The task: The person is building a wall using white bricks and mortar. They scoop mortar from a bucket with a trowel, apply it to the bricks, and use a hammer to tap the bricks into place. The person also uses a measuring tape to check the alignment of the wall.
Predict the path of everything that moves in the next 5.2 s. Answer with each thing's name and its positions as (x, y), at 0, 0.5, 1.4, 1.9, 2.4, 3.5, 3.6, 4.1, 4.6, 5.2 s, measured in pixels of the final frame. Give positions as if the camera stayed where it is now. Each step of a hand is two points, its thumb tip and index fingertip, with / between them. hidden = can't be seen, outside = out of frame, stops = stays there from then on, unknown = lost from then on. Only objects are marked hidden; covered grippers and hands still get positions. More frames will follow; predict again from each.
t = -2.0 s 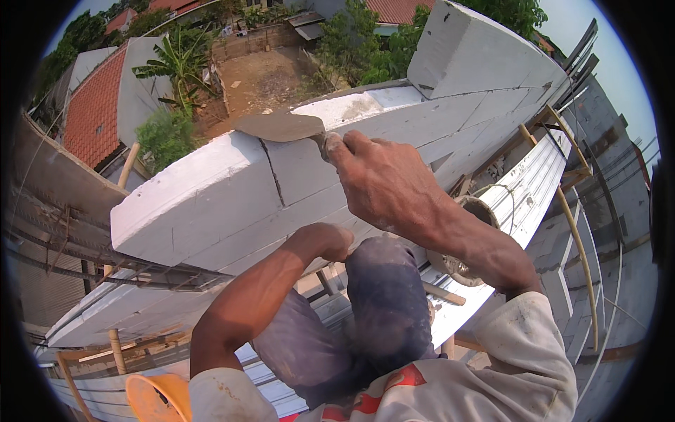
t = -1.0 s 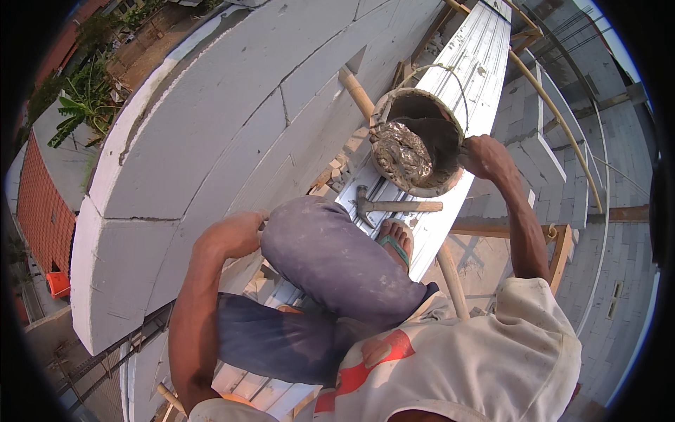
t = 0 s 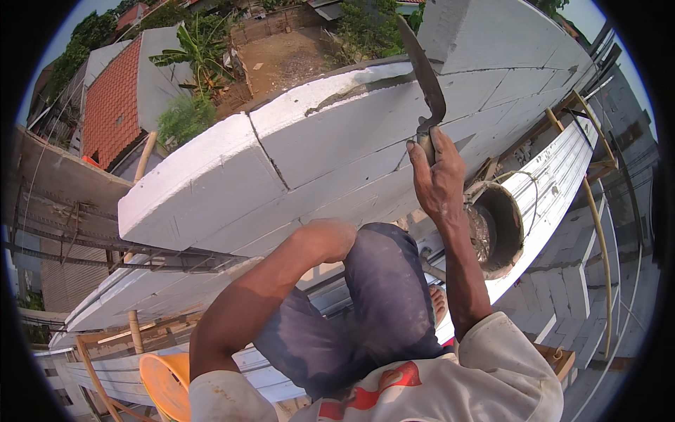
steel trowel with wooden handle: (430, 93) (287, 192) (489, 219) (486, 243) (456, 176) (311, 181) (414, 173) (489, 238) (488, 234) (166, 169)
left hand: (332, 250)/(335, 248) (341, 325)/(345, 317) (344, 289)/(351, 278) (348, 226)/(350, 215) (324, 258)/(327, 256) (342, 360)/(337, 352) (342, 343)/(340, 334) (339, 237)/(347, 225) (327, 238)/(332, 230) (320, 241)/(331, 234)
right hand: (416, 152)/(422, 131) (331, 232)/(321, 199) (500, 254)/(508, 255) (497, 255)/(501, 262) (477, 230)/(450, 227) (344, 255)/(337, 241) (427, 233)/(424, 227) (502, 252)/(507, 252) (496, 262)/(492, 267) (214, 184)/(201, 162)

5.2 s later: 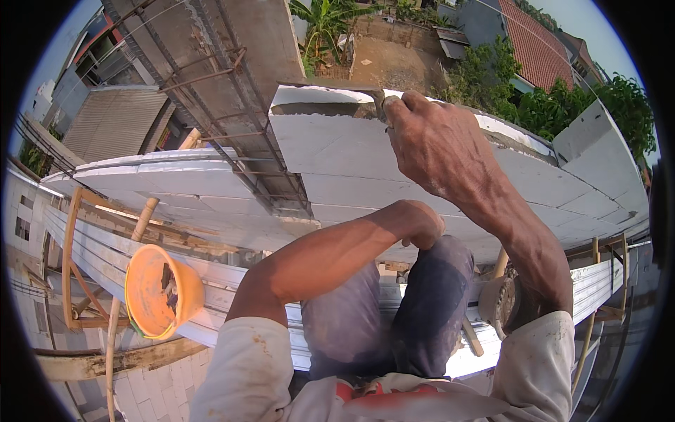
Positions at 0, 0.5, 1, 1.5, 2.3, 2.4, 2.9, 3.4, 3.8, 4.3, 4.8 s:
steel trowel with wooden handle: (369, 95) (483, 118) (560, 255) (501, 310) (552, 226) (559, 205) (582, 161) (592, 159) (613, 204) (531, 311) (510, 315)
left hand: (415, 236)/(419, 236) (416, 245)/(416, 243) (409, 245)/(412, 240) (412, 244)/(415, 239) stops
right hand: (409, 138)/(404, 114) (514, 155)/(512, 147) (562, 296)/(562, 295) (506, 325)/(508, 330) (561, 259)/(558, 261) (570, 229)/(565, 237) (599, 176)/(590, 189) (610, 183)/(597, 194) (620, 231)/(608, 237) (538, 331)/(542, 333) (512, 336)/(513, 340)

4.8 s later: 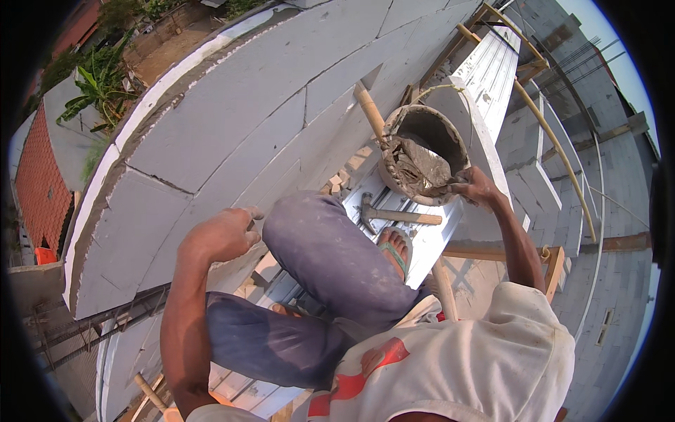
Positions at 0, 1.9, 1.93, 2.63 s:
steel trowel with wooden handle: (432, 169) (420, 178) stops
large white brick: (478, 160) (472, 150) (470, 150) (551, 209)
left hand: (255, 235)/(256, 217) (298, 223)/(298, 211) (300, 223)/(300, 213) (337, 372)/(311, 340)
right hand: (452, 189)/(457, 190) (471, 167)/(489, 149) (472, 168)/(488, 152) (568, 225)/(569, 196)

